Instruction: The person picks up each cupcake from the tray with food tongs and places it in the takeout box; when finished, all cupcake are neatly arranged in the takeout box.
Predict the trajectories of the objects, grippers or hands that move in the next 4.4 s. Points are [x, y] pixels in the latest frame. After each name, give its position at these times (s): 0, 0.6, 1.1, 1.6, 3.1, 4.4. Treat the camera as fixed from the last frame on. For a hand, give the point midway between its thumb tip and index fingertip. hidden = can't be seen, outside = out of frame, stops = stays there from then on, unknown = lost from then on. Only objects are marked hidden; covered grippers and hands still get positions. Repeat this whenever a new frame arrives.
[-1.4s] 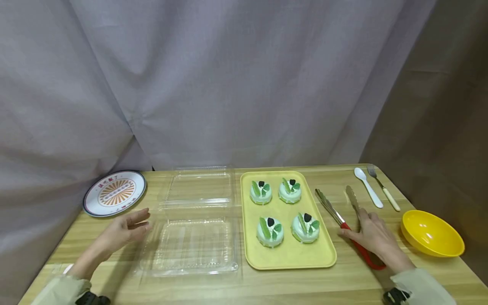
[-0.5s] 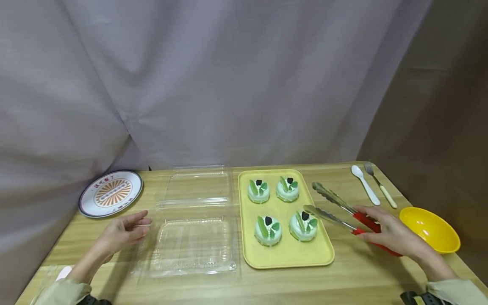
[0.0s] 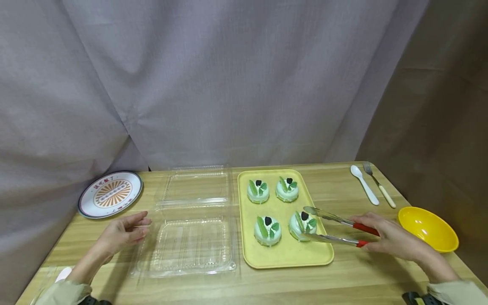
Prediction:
red-handled metal tongs: [355, 232] [351, 235] [354, 229] [282, 234] [201, 253] [238, 231]
green cupcake: [303, 226] [303, 226] [303, 211] [232, 220] [167, 250] [171, 250]
right hand: [361, 234] [357, 235] [361, 228] [287, 233] [215, 254] [249, 228]

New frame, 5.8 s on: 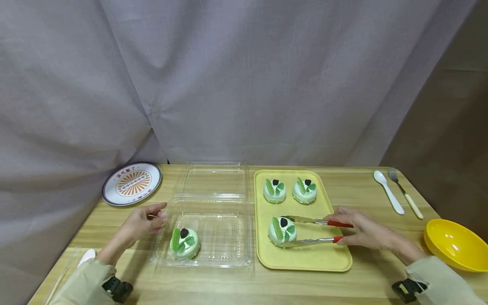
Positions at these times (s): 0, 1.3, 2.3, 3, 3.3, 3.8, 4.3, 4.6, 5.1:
red-handled metal tongs: [330, 231] [242, 222] [239, 224] [304, 188] [348, 196] [350, 196] [349, 195] [348, 199] [346, 202]
green cupcake: [282, 231] [204, 218] stops
right hand: [335, 231] [251, 221] [248, 223] [314, 191] [358, 194] [360, 197] [358, 195] [355, 199] [353, 202]

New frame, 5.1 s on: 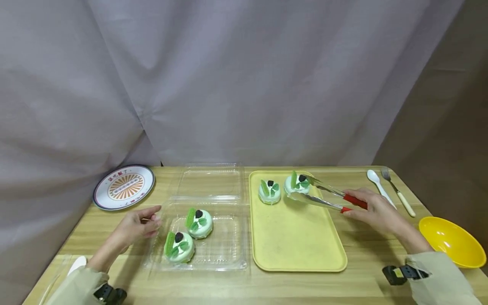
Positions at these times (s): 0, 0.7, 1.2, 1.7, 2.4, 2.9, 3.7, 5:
red-handled metal tongs: [342, 202] [264, 239] [254, 244] [254, 241] [256, 239] [260, 235] [305, 203] [313, 190]
green cupcake: [297, 186] [215, 238] [215, 246] [216, 247] stops
right hand: [348, 202] [271, 239] [268, 245] [266, 244] [267, 243] [271, 234] [312, 204] [320, 191]

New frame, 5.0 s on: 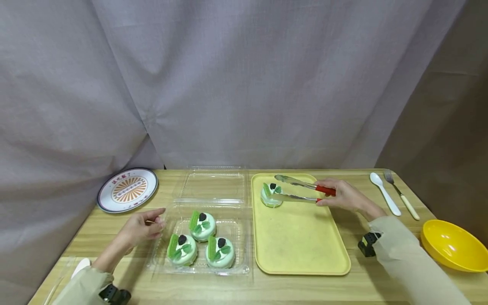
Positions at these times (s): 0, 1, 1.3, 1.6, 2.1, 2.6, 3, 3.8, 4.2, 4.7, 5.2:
red-handled metal tongs: [316, 193] [309, 194] [310, 198] [309, 205] [273, 224] [268, 225] [263, 226] [257, 225] stops
green cupcake: [271, 195] [272, 194] [272, 194] [269, 195] [229, 217] [227, 219] [227, 222] stops
right hand: [323, 194] [316, 195] [317, 198] [315, 207] [280, 225] [275, 226] stops

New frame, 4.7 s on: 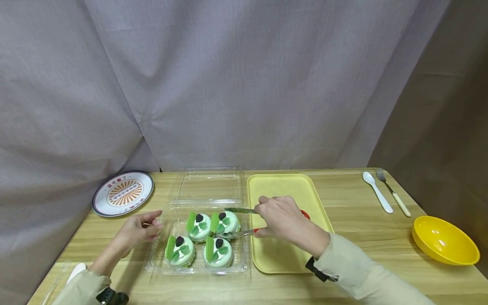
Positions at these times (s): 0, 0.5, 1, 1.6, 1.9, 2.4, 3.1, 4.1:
red-handled metal tongs: [254, 222] [256, 223] [255, 222] [253, 221] [256, 221] [263, 220] [285, 220] [258, 225]
right hand: [267, 226] [269, 228] [268, 227] [267, 228] [269, 227] [276, 226] [292, 222] [267, 228]

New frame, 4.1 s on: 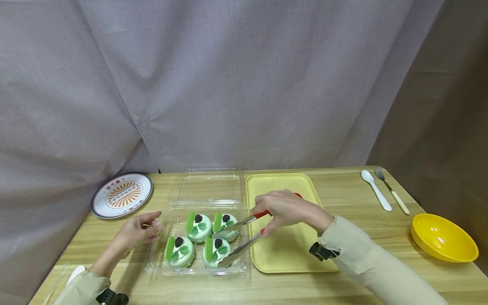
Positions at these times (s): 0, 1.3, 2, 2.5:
red-handled metal tongs: [258, 225] [256, 238] [264, 233] [343, 206]
right hand: [266, 228] [268, 242] [272, 234] [348, 200]

